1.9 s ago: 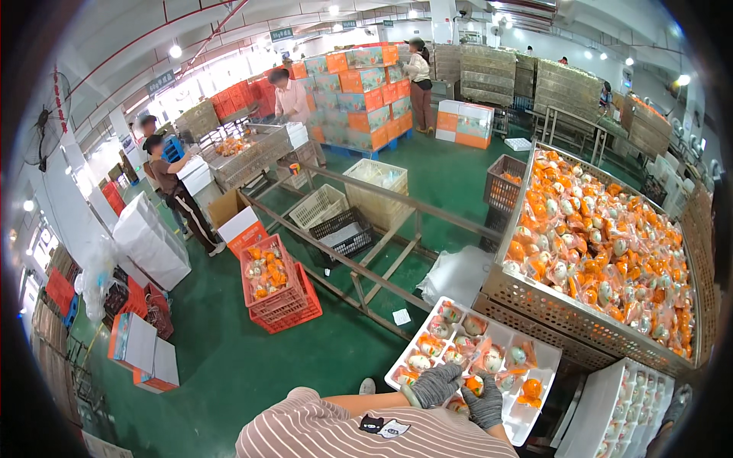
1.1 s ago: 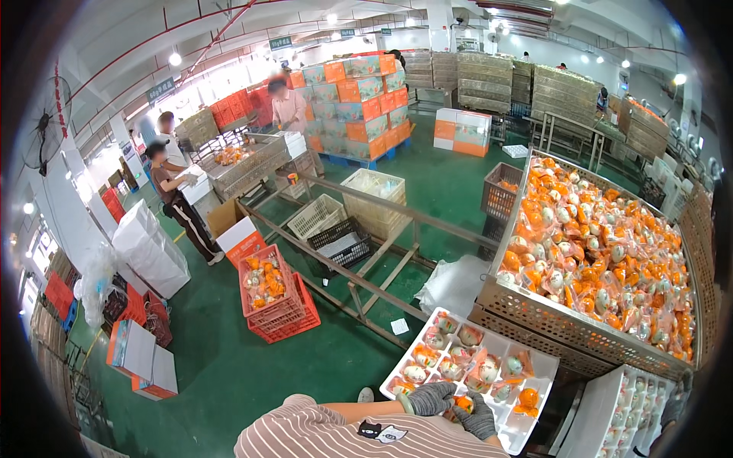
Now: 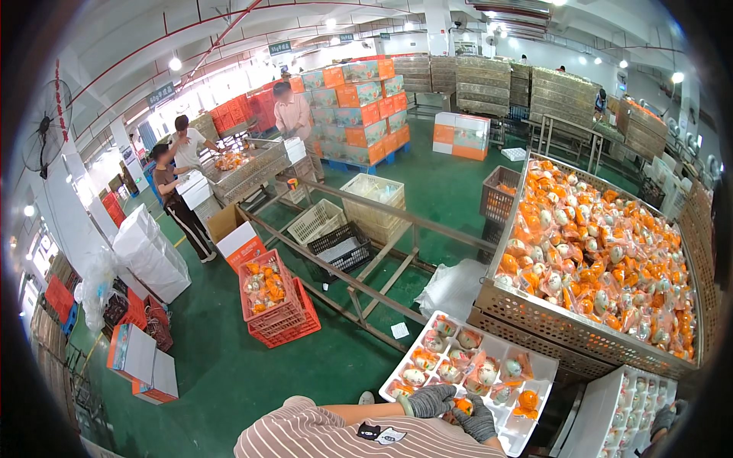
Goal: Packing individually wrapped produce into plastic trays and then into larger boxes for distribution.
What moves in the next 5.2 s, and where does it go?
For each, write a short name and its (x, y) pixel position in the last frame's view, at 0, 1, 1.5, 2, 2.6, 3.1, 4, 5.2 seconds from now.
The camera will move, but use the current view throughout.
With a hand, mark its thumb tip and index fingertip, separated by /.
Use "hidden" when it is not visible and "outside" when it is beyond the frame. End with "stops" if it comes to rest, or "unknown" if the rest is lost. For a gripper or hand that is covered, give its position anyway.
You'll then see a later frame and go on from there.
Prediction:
wrapped egg in orange and clear film: (486, 373) (486, 373) (486, 373) (486, 373) (486, 373) (486, 373) (486, 373) (490, 349)
left hand: (452, 405)/(452, 395) (453, 405)/(453, 394) (451, 405)/(452, 394) (451, 403)/(451, 394) (452, 402)/(453, 392) (450, 392)/(459, 383) (445, 391)/(447, 382) (470, 339)/(470, 333)
right hand: (453, 412)/(468, 399) (453, 412)/(466, 400) (451, 413)/(467, 398) (450, 412)/(466, 398) (452, 410)/(466, 397) (478, 395)/(474, 385) (465, 412)/(459, 402) (495, 352)/(495, 336)

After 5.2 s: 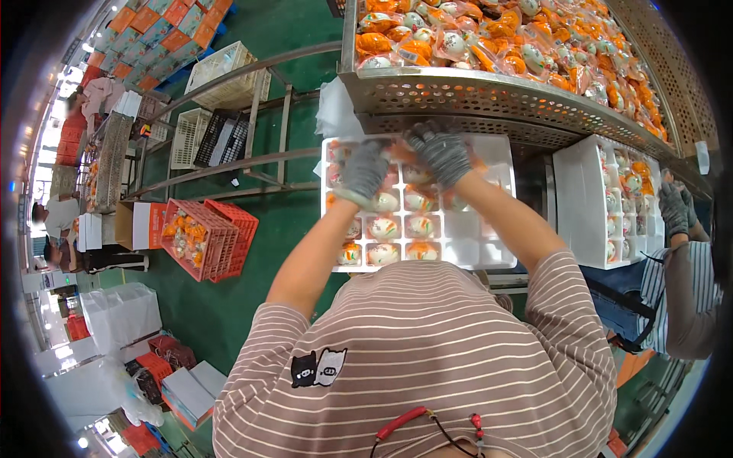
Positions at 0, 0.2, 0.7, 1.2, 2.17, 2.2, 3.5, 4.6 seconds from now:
wrapped egg in orange and clear film: (412, 151) (416, 147) (413, 147) (418, 173) stops
wrapped egg in orange and clear film: (455, 199) (455, 199) (455, 199) (455, 199) (455, 199) (455, 199) (455, 198) (465, 157)
left hand: (381, 152)/(378, 145) (394, 169)/(393, 170) (401, 148)/(400, 141) (411, 173)/(403, 155) (448, 173)/(449, 141) (448, 173)/(449, 143) (435, 164)/(442, 149) (454, 147)/(449, 136)
right hand: (420, 154)/(409, 135) (416, 163)/(418, 138) (418, 159)/(410, 141) (427, 155)/(419, 148) (452, 136)/(438, 154) (450, 135)/(438, 156) (461, 200)/(461, 189) (473, 168)/(459, 152)

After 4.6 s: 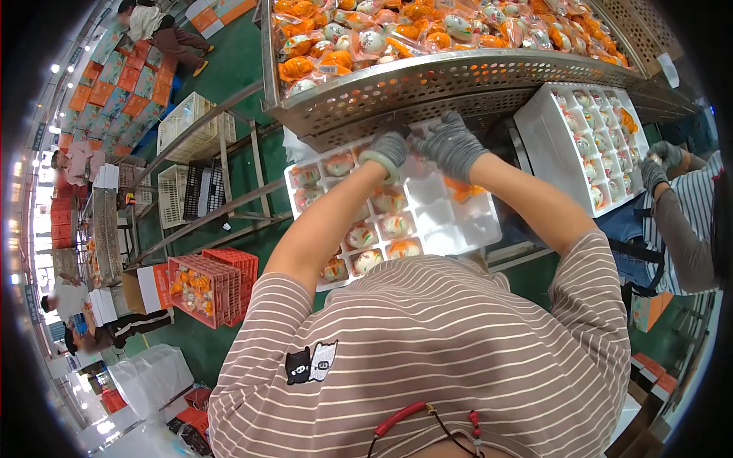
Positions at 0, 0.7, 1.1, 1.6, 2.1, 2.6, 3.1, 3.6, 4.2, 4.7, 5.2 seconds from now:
wrapped egg in orange and clear film: (419, 147) (419, 166) stops
wrapped egg in orange and clear film: (460, 184) (460, 184) (460, 184) (422, 197) (430, 186) (435, 187) (420, 171) (427, 178) (426, 191) (432, 186) (423, 192)
left hand: (412, 140)/(406, 129) (415, 184)/(406, 160) (418, 190)/(413, 166) (433, 207)/(437, 195) (428, 190)/(426, 167) (420, 193)/(426, 182) (408, 156)/(407, 156) (423, 173)/(427, 175) (410, 200)/(409, 185) (414, 181)/(412, 176) (403, 184)/(404, 162)
right hand: (432, 155)/(414, 144) (448, 182)/(436, 156) (478, 204)/(461, 181) (440, 188)/(443, 160) (430, 196)/(435, 172) (443, 172)/(444, 164) (422, 181)/(423, 145) (432, 177)/(424, 155) (425, 169)/(419, 167) (429, 197)/(431, 165) (433, 202)/(422, 190)

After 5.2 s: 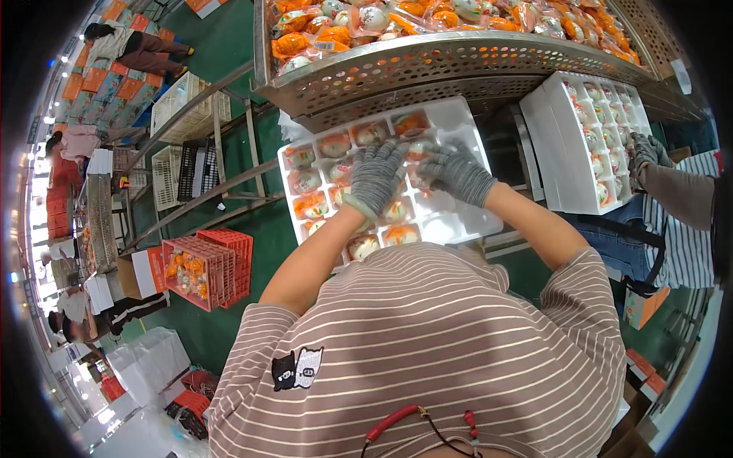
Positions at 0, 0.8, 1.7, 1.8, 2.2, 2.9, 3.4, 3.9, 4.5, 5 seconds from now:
wrapped egg in orange and clear film: hidden hidden hidden hidden hidden (476, 90) (427, 170) (453, 179) (465, 200) (432, 197)
wrapped egg in orange and clear film: hidden hidden hidden hidden hidden (425, 53) (386, 178) (396, 176) stops
wrapped egg in orange and clear film: hidden hidden hidden hidden hidden (414, 14) (374, 147) (459, 166) stops
wrapped egg in orange and clear film: hidden hidden hidden hidden hidden (391, 63) (359, 166) (382, 143) stops
left hand: (401, 167)/(403, 143) (408, 151)/(408, 131) (412, 155)/(417, 139) (409, 154)/(412, 137) (414, 147)/(416, 131) (351, 141)/(355, 134) (347, 180)/(343, 164) (321, 156)/(321, 151) (359, 226)/(368, 219) (406, 186)/(395, 152)
right hand: (432, 186)/(421, 173) (444, 16)/outside (430, 23)/outside (431, 23)/outside outside (420, 53)/(406, 27) (409, 146)/(378, 125) (444, 140)/(437, 119) (465, 216)/(456, 187) (442, 212)/(431, 198)

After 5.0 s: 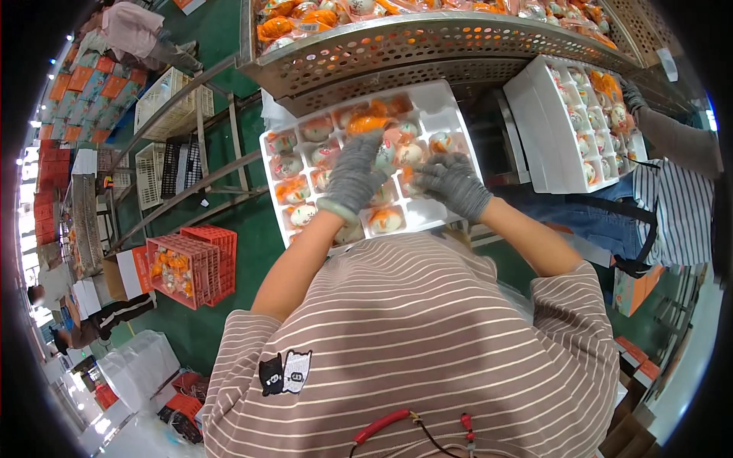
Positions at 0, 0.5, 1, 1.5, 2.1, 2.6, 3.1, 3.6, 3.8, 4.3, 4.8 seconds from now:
wrapped egg in orange and clear film: (381, 156) (373, 131) (426, 181) (427, 200) (423, 210) (428, 207) stops
wrapped egg in orange and clear film: (442, 143) (442, 143) (442, 143) (442, 143) (442, 143) (456, 135) (454, 171) stops
wrapped egg in orange and clear film: (364, 126) (364, 126) (364, 126) (364, 126) (364, 126) (364, 126) (364, 126) (364, 126) (369, 125) (417, 145) (476, 208)
left hand: (391, 167)/(379, 133) (383, 146)/(365, 119) (421, 209)/(424, 203) (410, 210)/(410, 208) (410, 218)/(409, 209) (416, 161)/(418, 151) (443, 179)/(445, 172) (412, 154)/(410, 138) (382, 132)/(378, 104) (404, 126)/(418, 127) (465, 217)/(470, 195)
right hand: (427, 193)/(416, 180) (398, 193)/(406, 148) (434, 196)/(439, 171) (430, 213)/(425, 188) (433, 220)/(427, 212) (448, 141)/(452, 122) (454, 181)/(455, 160) (449, 175)/(449, 171) (475, 157)/(474, 152) (420, 175)/(435, 136) (484, 211)/(475, 209)

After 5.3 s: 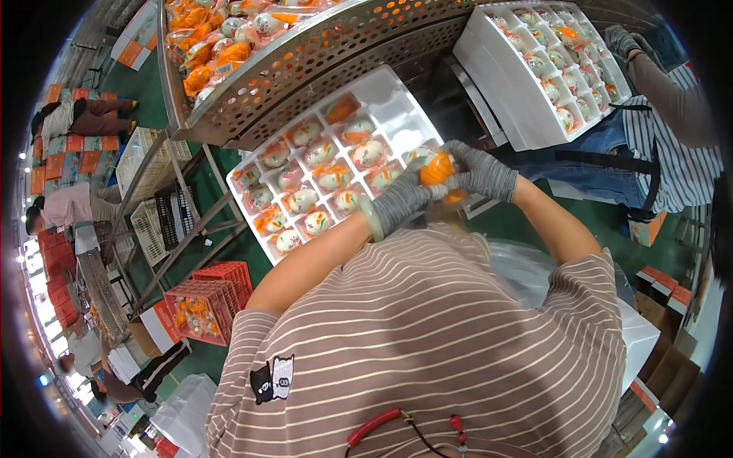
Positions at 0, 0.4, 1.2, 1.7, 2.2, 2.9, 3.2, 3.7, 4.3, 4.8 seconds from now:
wrapped egg in orange and clear film: (438, 171) (446, 181) (435, 184) (431, 184) stops
bunch of wrapped eggs: hidden hidden hidden hidden hidden outside outside (310, 74) (290, 198) (324, 165)
left hand: (448, 190)/(441, 168) (429, 201)/(445, 157) (424, 194)/(425, 165) (384, 186)/(386, 164) (368, 190)/(366, 172) (306, 210)/(307, 202) (315, 185)/(317, 175) (306, 185)/(265, 155) (251, 204)/(256, 194) (312, 178)/(306, 167)
right hand: (443, 186)/(436, 153) (447, 186)/(445, 162) (443, 188)/(442, 173) (432, 194)/(424, 183) (243, 65)/(229, 30) outside outside (327, 39)/(290, 50) (330, 169)/(321, 131) (324, 184)/(330, 153)

